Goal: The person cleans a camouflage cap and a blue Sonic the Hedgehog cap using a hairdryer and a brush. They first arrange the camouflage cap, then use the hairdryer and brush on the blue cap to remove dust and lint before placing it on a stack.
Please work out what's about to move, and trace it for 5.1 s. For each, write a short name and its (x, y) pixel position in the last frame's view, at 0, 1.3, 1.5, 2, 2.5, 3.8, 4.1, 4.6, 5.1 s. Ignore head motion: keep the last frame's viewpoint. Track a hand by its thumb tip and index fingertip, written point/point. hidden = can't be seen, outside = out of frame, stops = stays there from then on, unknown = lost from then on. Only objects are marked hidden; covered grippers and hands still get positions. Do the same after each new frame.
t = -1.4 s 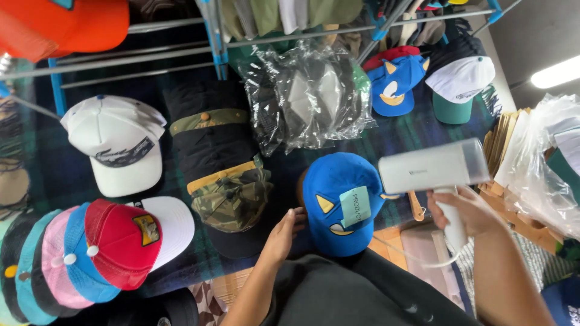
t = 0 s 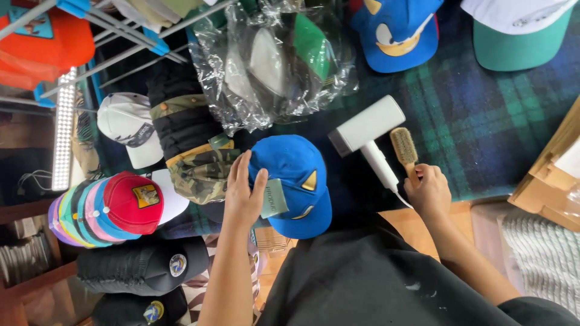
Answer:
blue Sonic cap with a teal paper tag: (291, 186) (294, 182) (291, 184) (270, 193) (291, 185) (286, 188) stops
wooden bristle brush: (406, 153) (369, 219) (342, 179) (345, 190) (341, 184) (322, 237) (333, 221) (313, 241) (319, 229)
left hand: (262, 170)/(247, 152) (263, 161)/(255, 145) (260, 161)/(254, 146) (232, 185)/(240, 165) (245, 195)/(273, 201) (249, 197)/(273, 212) (248, 193)/(272, 207) (249, 188)/(281, 197) (241, 192)/(274, 204)
right hand: (407, 182)/(419, 171) (387, 240)/(378, 218) (357, 202)/(350, 180) (345, 220)/(347, 196) (330, 213)/(342, 195) (324, 265)/(321, 260) (321, 248)/(334, 230) (310, 269)/(309, 252) (317, 254)/(324, 239)

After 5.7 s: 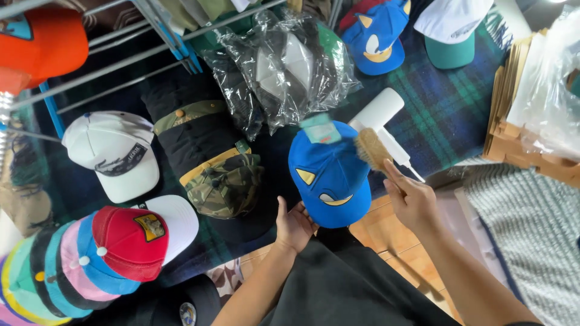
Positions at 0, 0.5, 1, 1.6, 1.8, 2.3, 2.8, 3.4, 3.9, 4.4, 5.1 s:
wooden bristle brush: (375, 152) (293, 157) (253, 212) (264, 144) (267, 133) (341, 123) (348, 125) (373, 159) (321, 213) (405, 222) (355, 216)
left hand: (277, 196)/(310, 203) (271, 207)/(305, 202) (285, 213)/(307, 200) (278, 211)/(297, 198) (279, 204)/(301, 191) (280, 200)/(303, 194) (280, 195)/(303, 195) (289, 200)/(306, 204) (283, 193)/(310, 194) (276, 199)/(311, 204) (275, 198)/(308, 204)
right hand: (380, 190)/(373, 173) (353, 169)/(363, 173) (306, 171)/(306, 169) (301, 121)/(296, 123) (316, 119)/(308, 118) (377, 127)/(370, 120) (376, 141)/(370, 131) (373, 189)/(381, 171) (336, 234)/(329, 225) (412, 250)/(410, 233) (375, 229)/(361, 231)

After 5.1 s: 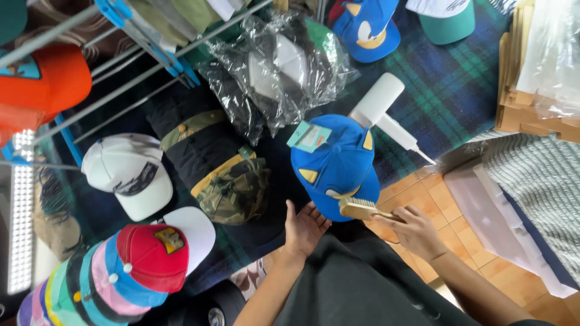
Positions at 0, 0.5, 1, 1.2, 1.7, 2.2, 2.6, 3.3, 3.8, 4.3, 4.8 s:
blue Sonic cap with a teal paper tag: (334, 166) (334, 166) (342, 164) (344, 163) (345, 164) (369, 164) (433, 204) (354, 178) (358, 180) (504, 198) (563, 267)
wooden bristle brush: (363, 210) (406, 180) (376, 151) (381, 159) (390, 154) stops
left hand: (287, 201)/(320, 202) (285, 195)/(317, 196) (304, 184)/(310, 181) (301, 183)/(299, 175) (311, 177)/(294, 165) (331, 185)/(305, 157) (375, 226)/(372, 223) (313, 188)/(310, 185) (313, 182)/(322, 186) (427, 207)/(414, 174) (478, 214)/(480, 201)
right hand: (390, 220)/(376, 223) (427, 204)/(416, 192) (391, 167)/(389, 171) (388, 167)/(381, 157) (381, 156)/(366, 130) (411, 130)/(392, 110) (442, 149)/(427, 147) (373, 137)/(367, 135) (369, 139)/(359, 149) (577, 132)/(521, 136) outside

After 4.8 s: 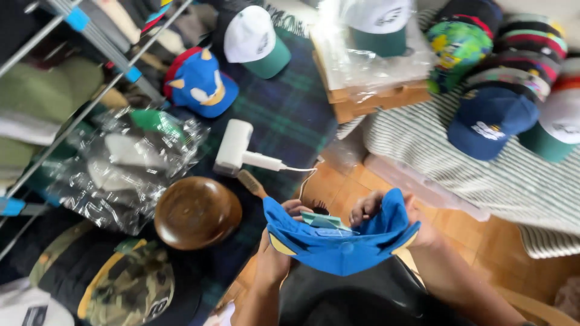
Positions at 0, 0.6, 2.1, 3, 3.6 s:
blue Sonic cap with a teal paper tag: (343, 237) (403, 193) (464, 87) (444, 78) (432, 87)
left hand: (289, 220)/(298, 204) (362, 171)/(371, 172) (401, 98)/(399, 100) (386, 101)/(377, 106) (389, 99)/(384, 102)
right hand: (410, 196)/(370, 214) (457, 193)/(431, 191) (487, 97)/(490, 89) (461, 90)/(470, 86) (440, 106)/(442, 109)

